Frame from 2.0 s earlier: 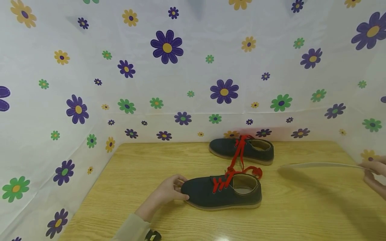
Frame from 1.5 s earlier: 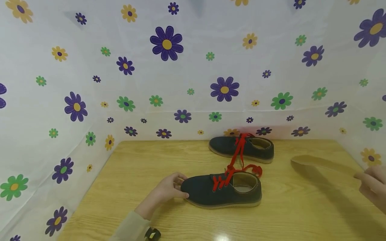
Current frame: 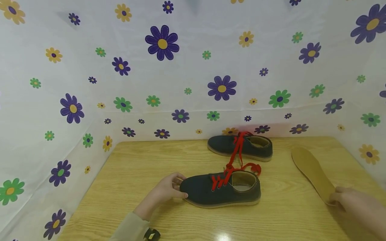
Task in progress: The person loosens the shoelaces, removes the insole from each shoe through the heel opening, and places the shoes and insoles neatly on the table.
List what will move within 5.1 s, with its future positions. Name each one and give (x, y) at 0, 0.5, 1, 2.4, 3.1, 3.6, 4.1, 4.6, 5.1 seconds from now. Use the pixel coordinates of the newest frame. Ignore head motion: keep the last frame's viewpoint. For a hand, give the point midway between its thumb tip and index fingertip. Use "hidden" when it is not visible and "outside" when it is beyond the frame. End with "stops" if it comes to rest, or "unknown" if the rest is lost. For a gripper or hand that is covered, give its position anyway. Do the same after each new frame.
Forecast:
navy shoe with red laces, no insole: (221, 189) (220, 190) (221, 190) (221, 190) (221, 190) (221, 190) (220, 190) (212, 190) (198, 187)
left hand: (182, 184) (182, 184) (181, 184) (181, 184) (181, 184) (181, 184) (181, 183) (174, 176) (163, 161)
right hand: (319, 201) (315, 201) (307, 194) (261, 175) (244, 174) (244, 174) (245, 174) (238, 185) (223, 193)

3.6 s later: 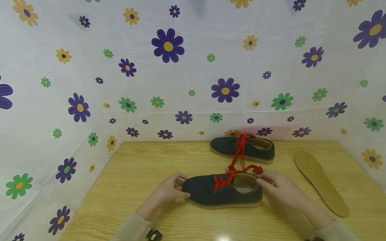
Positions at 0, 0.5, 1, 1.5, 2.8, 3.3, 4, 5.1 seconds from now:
navy shoe with red laces, no insole: (223, 191) (222, 191) (215, 191) (200, 188) (178, 168) (174, 170) (173, 170) (167, 166)
left hand: (184, 184) (184, 183) (177, 176) (166, 161) (161, 144) (161, 152) (162, 157) (158, 155)
right hand: (246, 176) (247, 176) (240, 186) (225, 193) (186, 179) (177, 179) (171, 180) (166, 177)

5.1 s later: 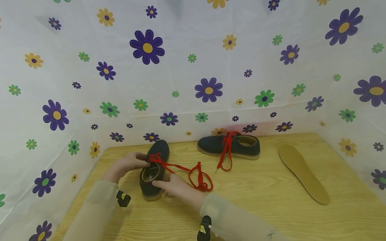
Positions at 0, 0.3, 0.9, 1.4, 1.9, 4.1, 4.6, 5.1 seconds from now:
left hand: (145, 159) (146, 158) (145, 158) (141, 149) (155, 141) (190, 147) (192, 144) (193, 143)
right hand: (153, 181) (154, 182) (155, 177) (170, 165) (185, 150) unknown

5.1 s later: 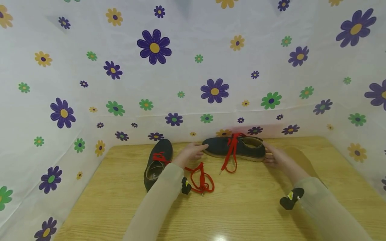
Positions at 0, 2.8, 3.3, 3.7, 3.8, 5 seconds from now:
navy shoe with red laces and tan insole: (234, 148) (223, 174) (221, 190) (221, 196) (221, 199) (222, 203)
red shoelace: (233, 145) (225, 175) (223, 192) (223, 197) (223, 199) (225, 201)
left hand: (198, 144) (179, 175) (176, 191) (176, 197) (176, 200) (181, 199)

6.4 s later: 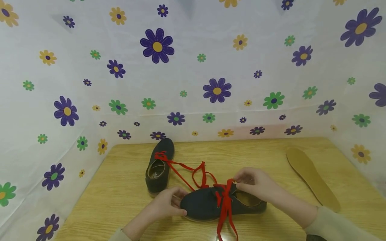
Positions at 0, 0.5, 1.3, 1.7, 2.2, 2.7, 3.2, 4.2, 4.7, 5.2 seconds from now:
red shoelace: (226, 199) (227, 197) (227, 196) (228, 195) stops
right hand: (226, 180) (221, 180) (223, 182) (222, 180) (221, 184) (227, 171) (221, 183) (230, 169) (222, 180) (223, 181)

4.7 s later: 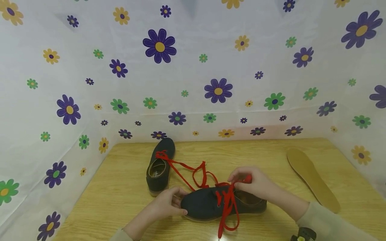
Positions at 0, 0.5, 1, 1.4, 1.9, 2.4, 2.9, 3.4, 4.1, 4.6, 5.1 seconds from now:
right hand: (223, 180) (224, 181) (228, 170) (223, 185) (225, 175) (227, 173) (223, 186) (227, 175) (221, 183) (225, 179) (233, 166)

